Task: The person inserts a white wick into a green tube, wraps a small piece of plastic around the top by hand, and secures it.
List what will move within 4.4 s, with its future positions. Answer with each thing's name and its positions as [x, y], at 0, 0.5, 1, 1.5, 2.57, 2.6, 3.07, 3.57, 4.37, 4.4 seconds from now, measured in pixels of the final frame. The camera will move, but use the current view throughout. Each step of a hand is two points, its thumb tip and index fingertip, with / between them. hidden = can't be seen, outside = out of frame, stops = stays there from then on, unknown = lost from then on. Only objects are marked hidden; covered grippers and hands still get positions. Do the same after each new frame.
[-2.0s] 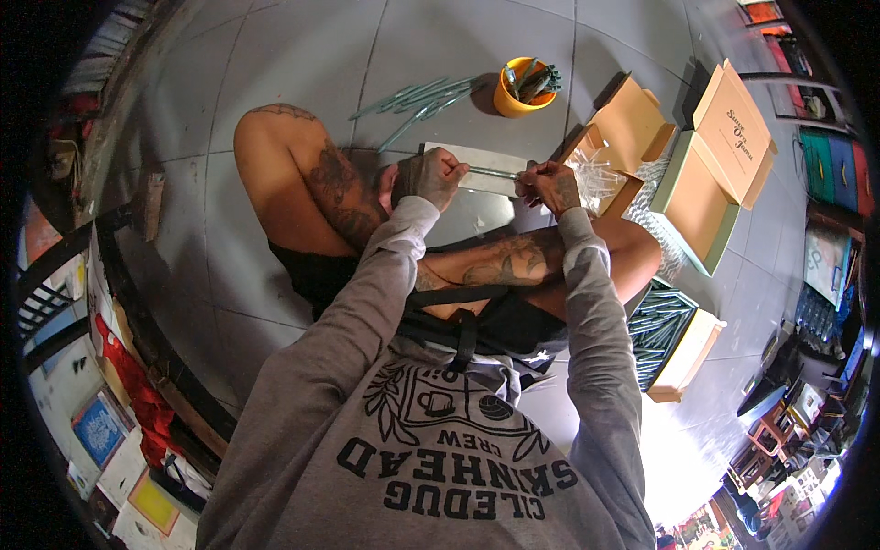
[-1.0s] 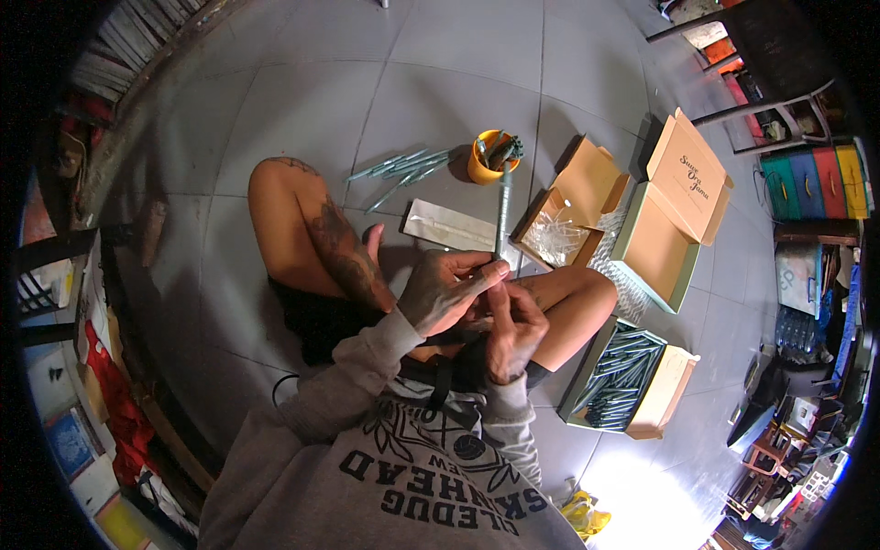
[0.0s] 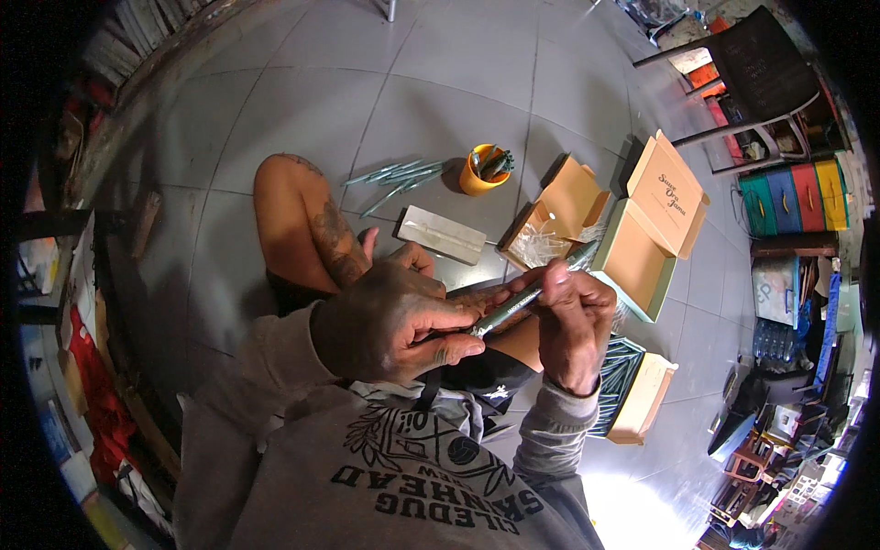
green pen: [523, 298] [456, 324] [481, 330] [470, 320] [557, 254] [557, 253] [592, 272] [628, 291] [579, 296] [574, 294]
left hand: [471, 362]/[460, 339] [436, 352]/[444, 328] [454, 355]/[463, 315] [427, 334]/[451, 301] [542, 264]/[544, 255] [546, 264]/[548, 253] [597, 265]/[595, 246] [593, 341]/[593, 302] [539, 339]/[548, 312] [534, 337]/[545, 309]
right hand: [556, 266]/[520, 285] [479, 352]/[483, 313] [498, 345]/[506, 318] [519, 353]/[529, 328] [522, 315]/[529, 299] [526, 315]/[530, 299] [560, 344]/[540, 315] [659, 334]/[618, 282] [634, 261]/[599, 265] [629, 259]/[595, 261]

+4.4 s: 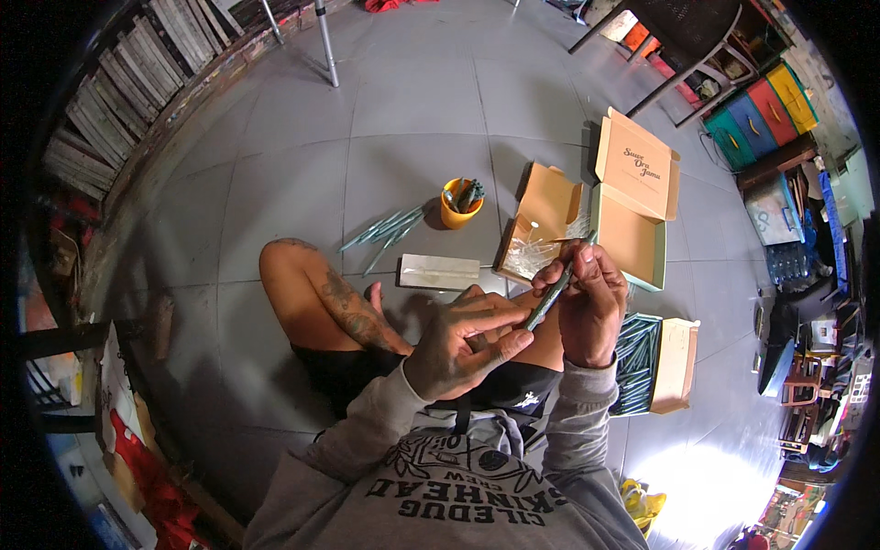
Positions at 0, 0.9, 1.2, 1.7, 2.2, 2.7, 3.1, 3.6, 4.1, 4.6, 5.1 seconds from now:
green pen: [553, 294] [373, 235] hidden hidden hidden hidden hidden hidden hidden hidden hidden
green pen: hidden hidden hidden hidden hidden hidden hidden [586, 348] [501, 336] [448, 270] [446, 274]
left hand: [529, 341]/[533, 314] [369, 264]/[364, 239] [345, 239]/[338, 228] [363, 235]/[355, 224] [378, 244]/[373, 235] [413, 278]/[407, 272] [425, 289]/[425, 281] [511, 331]/[501, 342] [463, 335]/[448, 328] [419, 267]/[410, 267] [420, 277]/[416, 271]
right hand: [592, 248]/[564, 260] [480, 298]/[481, 291] [497, 292]/[489, 284] [494, 284]/[488, 278] [470, 281]/[466, 273] [578, 241]/[583, 234] [609, 357]/[611, 370] [583, 344]/[577, 345] [502, 329]/[493, 330] [475, 275]/[476, 270] [476, 279]/[473, 273]

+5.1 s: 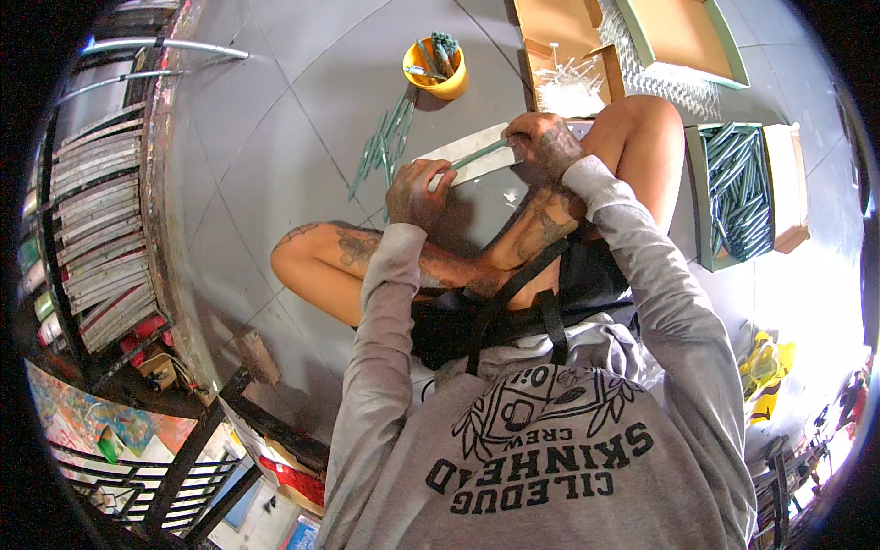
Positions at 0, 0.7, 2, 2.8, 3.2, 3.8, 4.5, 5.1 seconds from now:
small clear plastic strip with white marking: hidden hidden hidden hidden hidden [566, 63] [511, 170] [534, 193]
left hand: [452, 173]/[445, 168] [450, 166]/[444, 165] [419, 166]/[412, 160] [493, 199]/[492, 193] [489, 202]/[489, 198] [410, 169]/[404, 163] [519, 177]/[505, 153] [509, 210]/[501, 198]
right hand: [520, 141]/[512, 134] [521, 138]/[526, 137] [665, 118]/[664, 107] [536, 94]/[542, 87] [548, 77]/[555, 70] [567, 49]/[568, 52] [575, 143]/[552, 139] [576, 182]/[553, 177]

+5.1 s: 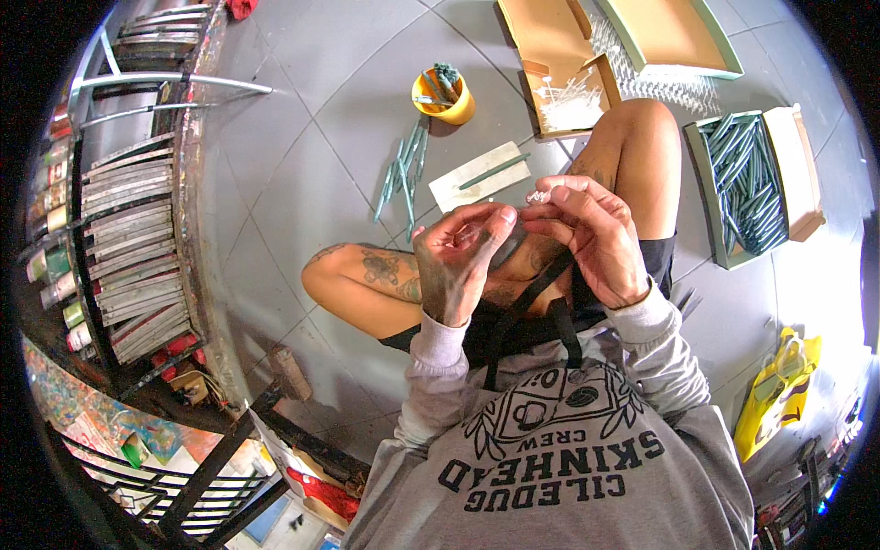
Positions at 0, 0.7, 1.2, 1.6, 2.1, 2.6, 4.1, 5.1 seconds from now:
small clear plastic strip with white marking: [529, 202] [519, 253] [509, 246] [495, 273] [524, 283] [521, 289] [514, 293] [527, 311]
left hand: [508, 218]/[502, 209] [509, 262]/[509, 256] [491, 259]/[486, 238] [482, 262]/[482, 251] [515, 285]/[508, 289] [522, 296]/[511, 298] [512, 304]/[495, 297] [521, 316]/[509, 321]
right hand: [566, 188]/[545, 185] [549, 253]/[529, 255] [566, 243]/[552, 243] [540, 286]/[524, 289] [549, 280]/[524, 276] [540, 295]/[528, 284] [531, 300]/[528, 292] [541, 325]/[536, 311]

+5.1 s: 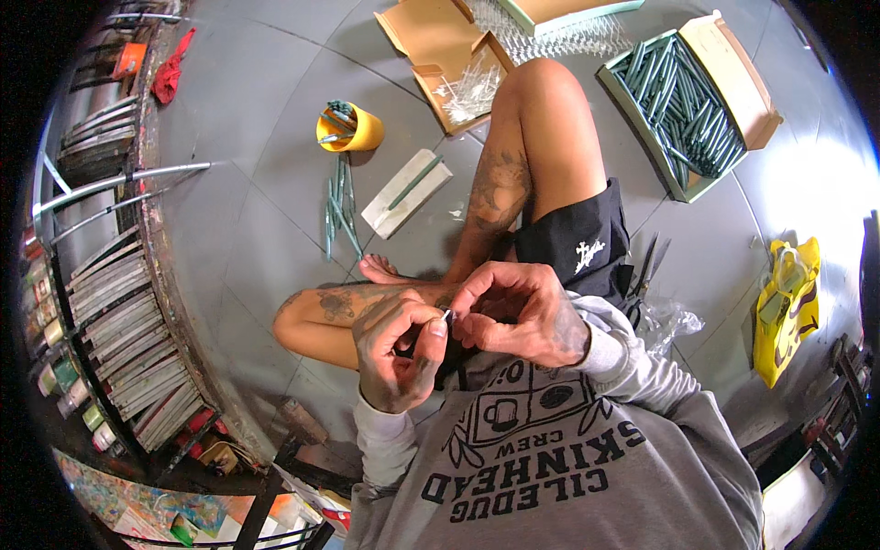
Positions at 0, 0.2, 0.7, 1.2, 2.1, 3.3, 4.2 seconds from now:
small clear plastic strip with white marking: [448, 315] [446, 310] [455, 317] [444, 328] [504, 326] hidden [582, 241]
left hand: [440, 321]/[434, 328] [440, 320]/[432, 324] [458, 331]/[442, 326] [438, 336]/[433, 339] [499, 326]/[499, 313] [480, 244]/[483, 244] [577, 246]/[572, 231]
right hand: [465, 324]/[459, 312] [464, 319]/[460, 308] [467, 318]/[469, 312] [470, 325]/[458, 321] [647, 249]/[649, 246] [635, 255]/[641, 253] [632, 248]/[621, 240]

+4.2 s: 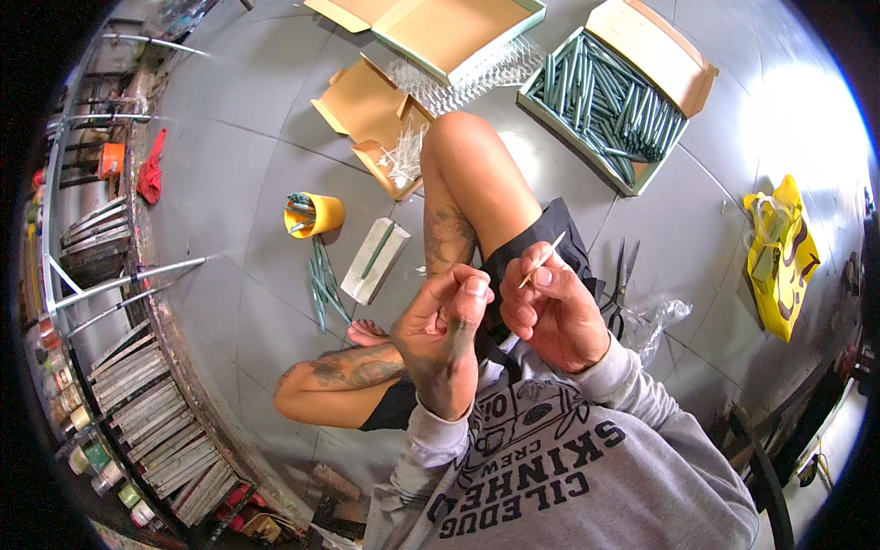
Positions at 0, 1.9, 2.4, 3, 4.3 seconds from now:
small clear plastic strip with white marking: [485, 279] [432, 310] stops
wooden toothpick: [542, 260] [482, 331] stops
left hand: [477, 285]/[476, 273] [420, 316]/[428, 325] [418, 318]/[426, 323] [417, 319]/[426, 329] [418, 323]/[428, 338]
right hand: [540, 271]/[529, 266] [459, 336]/[471, 315] stops

